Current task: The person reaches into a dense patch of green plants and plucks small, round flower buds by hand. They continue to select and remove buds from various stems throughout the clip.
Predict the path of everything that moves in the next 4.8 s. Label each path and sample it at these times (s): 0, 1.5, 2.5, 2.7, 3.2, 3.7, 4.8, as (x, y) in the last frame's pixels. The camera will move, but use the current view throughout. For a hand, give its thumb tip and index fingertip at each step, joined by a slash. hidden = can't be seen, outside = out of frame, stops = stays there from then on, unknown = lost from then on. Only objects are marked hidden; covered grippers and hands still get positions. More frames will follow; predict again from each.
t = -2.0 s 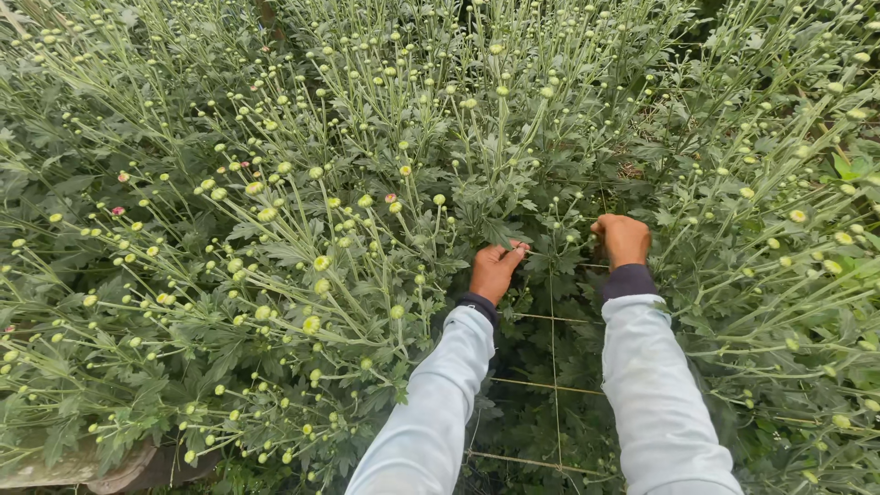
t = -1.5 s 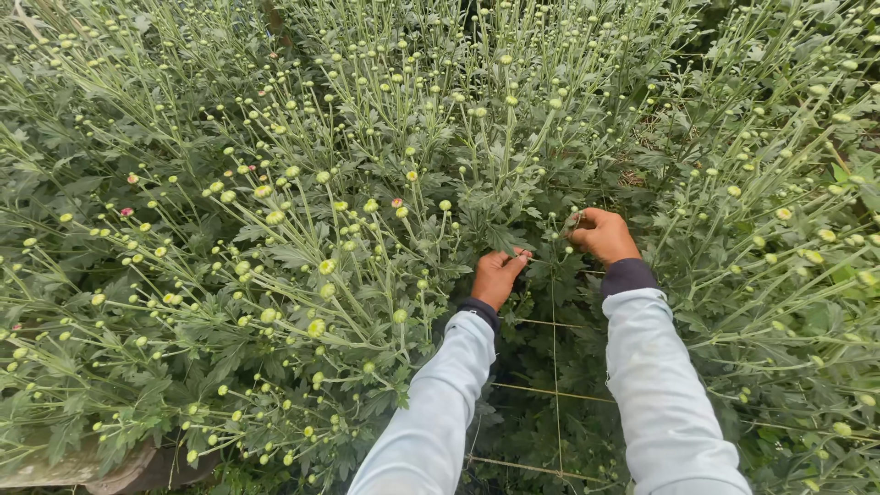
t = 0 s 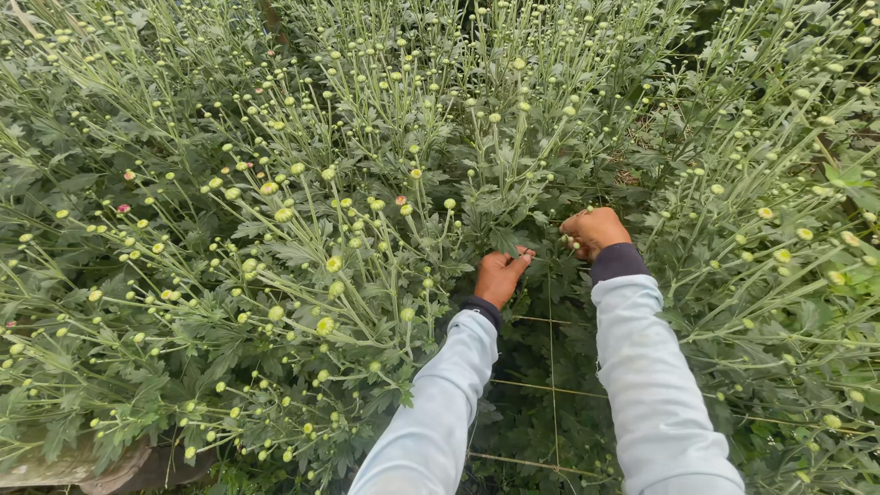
left hand: (527, 256)/(530, 251) (565, 255)/(574, 245) (555, 248)/(555, 240) (559, 251)/(558, 243) (557, 259)/(551, 249) (557, 267)/(550, 253) (528, 437)/(532, 413)
right hand: (565, 226)/(567, 228) (537, 268)/(530, 263) (562, 257)/(566, 244) (559, 259)/(564, 245) (569, 265)/(566, 251) (575, 273)/(581, 249) (489, 393)/(492, 346)

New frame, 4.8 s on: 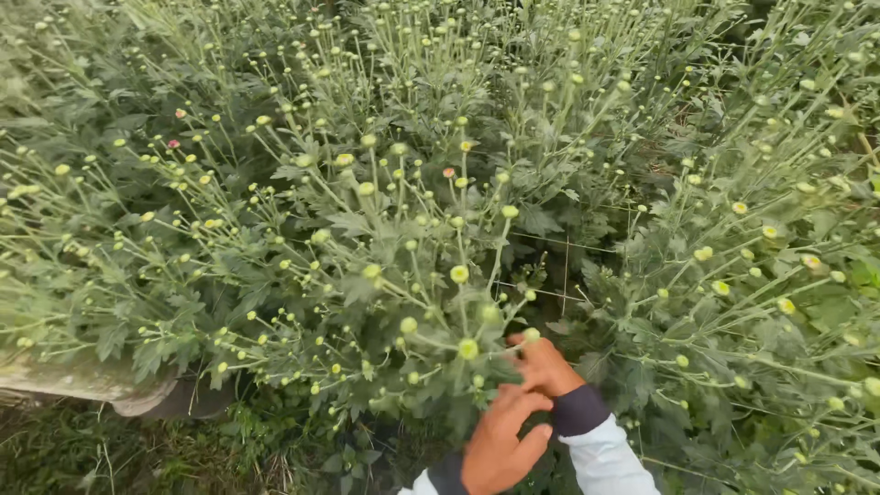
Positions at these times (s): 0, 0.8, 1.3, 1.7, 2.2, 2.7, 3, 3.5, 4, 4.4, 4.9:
left hand: (551, 426)/(553, 403) (382, 377)/(400, 357) (366, 362)/(382, 357) (384, 355)/(402, 325) (441, 282)/(454, 265) (450, 295)/(464, 285) (448, 295)/(462, 287) (449, 302)/(460, 294) (449, 300)/(457, 291) (443, 294)/(457, 291) (443, 295)/(455, 287)
right hand: (503, 385)/(505, 339) (411, 441)/(414, 427) (465, 384)/(469, 374) (488, 329)/(490, 310) (463, 290)/(468, 277) (470, 302)/(473, 292) (477, 320)/(478, 293) (459, 305)/(469, 294) (474, 311)/(478, 296) (462, 307)/(470, 300) (483, 309)/(474, 326)

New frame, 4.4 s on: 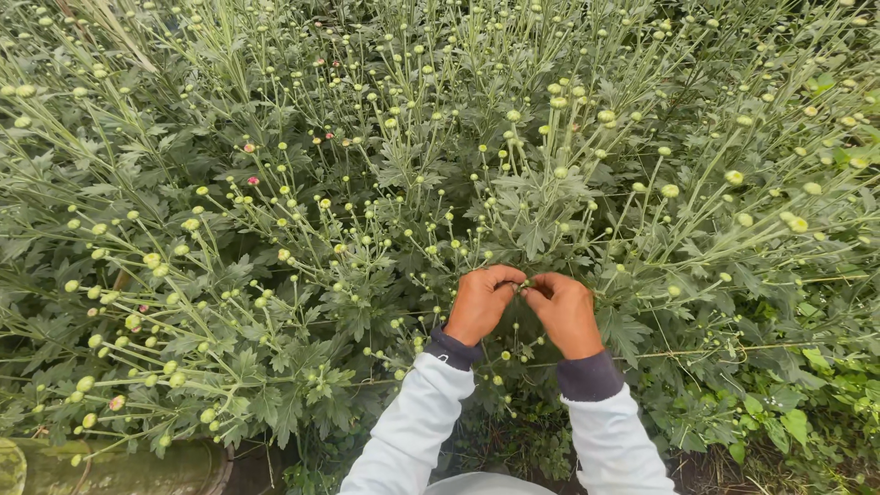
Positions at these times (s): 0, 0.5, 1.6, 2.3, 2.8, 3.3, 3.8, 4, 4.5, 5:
tall leafy chrysanthemum stem with buds: (540, 197) (540, 197) (538, 193) (542, 204) (531, 207) (533, 210) (538, 210) (536, 214) stops
small green bud on thin stalk: hidden hidden hidden (557, 257) (582, 269) (579, 274) hidden hidden hidden hidden
small green bud on thin stalk: hidden hidden hidden hidden hidden hidden hidden (550, 286) (579, 292) hidden
left hand: (511, 284)/(524, 276) (512, 285)/(522, 273) (540, 266)/(550, 246) (552, 278)/(554, 270) (551, 282)/(557, 277) (543, 286)/(544, 291) (541, 298)/(545, 299) (542, 302)/(553, 305) (539, 305)/(549, 309) (534, 304)/(542, 302)
right hand: (531, 290)/(532, 281) (562, 285)/(555, 304) (553, 284)/(550, 267) (564, 279)/(562, 267) (564, 286)/(566, 273) (562, 291)/(564, 280) (550, 284)/(540, 275) (547, 297)/(542, 288) (554, 302)/(559, 300) (555, 299)/(543, 296)

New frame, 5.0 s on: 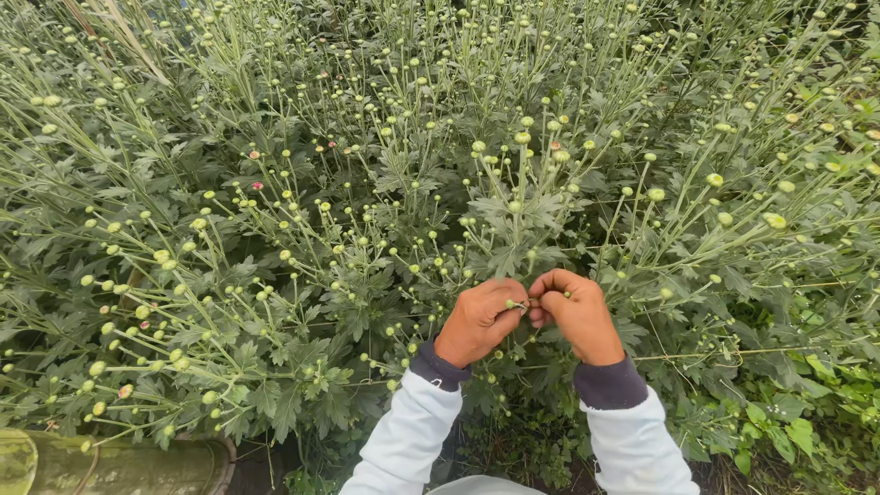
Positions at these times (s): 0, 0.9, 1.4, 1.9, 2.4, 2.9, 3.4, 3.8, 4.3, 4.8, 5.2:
tall leafy chrysanthemum stem with buds: (517, 219) (520, 222) (513, 225) (514, 232) (509, 234) (522, 225) (528, 212) (526, 211) (525, 202) (511, 208) (514, 212)
left hand: (522, 303)/(530, 301) (527, 305)/(527, 298) (520, 286)/(526, 277) (529, 293)/(525, 292) (519, 286)/(521, 291) (523, 291)/(532, 285) (530, 275)/(534, 245) (539, 279)/(539, 249) (549, 278)/(549, 249) (528, 263)/(533, 247) (531, 266)/(535, 255)
right hand: (544, 300)/(532, 296) (555, 278)/(545, 261) (543, 270)/(535, 278) (530, 291)/(535, 283) (574, 277)/(566, 260) (546, 249)/(539, 246) (555, 240)/(555, 244) (561, 244)/(555, 253) (549, 259)/(545, 249) (559, 240)/(536, 248) (533, 263)/(535, 254)

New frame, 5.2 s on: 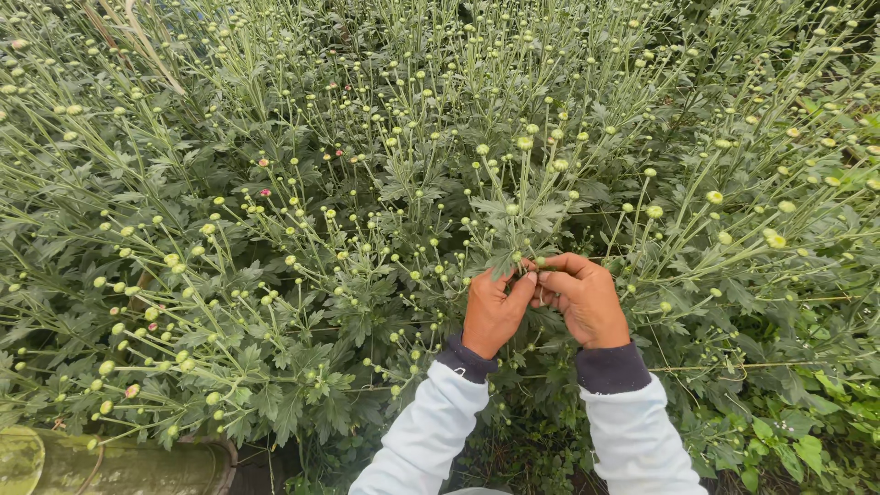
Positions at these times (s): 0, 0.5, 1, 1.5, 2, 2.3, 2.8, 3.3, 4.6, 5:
tall leafy chrysanthemum stem with buds: (516, 221) (509, 223) (512, 230) (512, 240) (508, 249) (519, 251) (537, 228) (540, 236) stops
left hand: (532, 275)/(536, 264) (527, 267)/(521, 252) (534, 276)/(535, 261) (533, 287)/(533, 277) (530, 295)/(528, 288) (534, 298)/(531, 290) (506, 308)/(513, 293) (511, 274)/(519, 267) (512, 289)/(518, 286) (518, 291)/(521, 290)
right hand: (534, 272)/(537, 264) (554, 286)/(543, 261) (531, 270)/(529, 261) (549, 283)/(549, 276) (576, 251)/(568, 235) (532, 245)/(527, 228) (564, 208)/(550, 215) (609, 255)/(619, 223) (523, 299)/(524, 289) (535, 291)/(531, 292)

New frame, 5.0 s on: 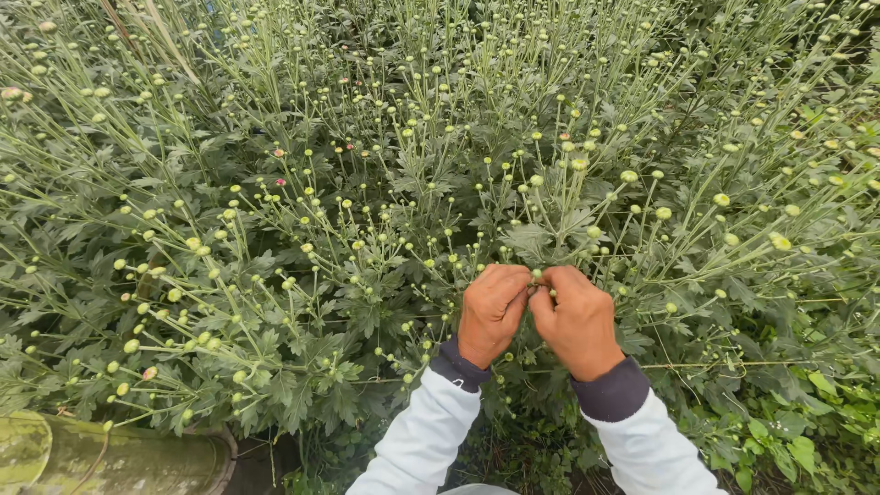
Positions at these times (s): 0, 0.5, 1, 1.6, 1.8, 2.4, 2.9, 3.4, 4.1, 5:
small green bud on thin stalk: (536, 275) (609, 287) hidden hidden hidden hidden hidden hidden hidden hidden
left hand: (532, 283)/(535, 281) (514, 268)/(521, 246) (513, 265)/(517, 246) (517, 273)/(526, 263) (518, 276)/(526, 266) (519, 273)/(529, 261) (525, 279)/(534, 261) (519, 226)/(520, 209) (533, 247)/(535, 234) (534, 251)/(537, 242)
right hand: (547, 283)/(542, 285) (578, 305)/(567, 310) (539, 303)/(525, 291) (529, 274)/(525, 267) (530, 273)/(528, 271) (515, 274)/(540, 275) (540, 280)/(543, 274) (512, 316)/(501, 318) (541, 257)/(546, 223) (542, 259)/(543, 256)

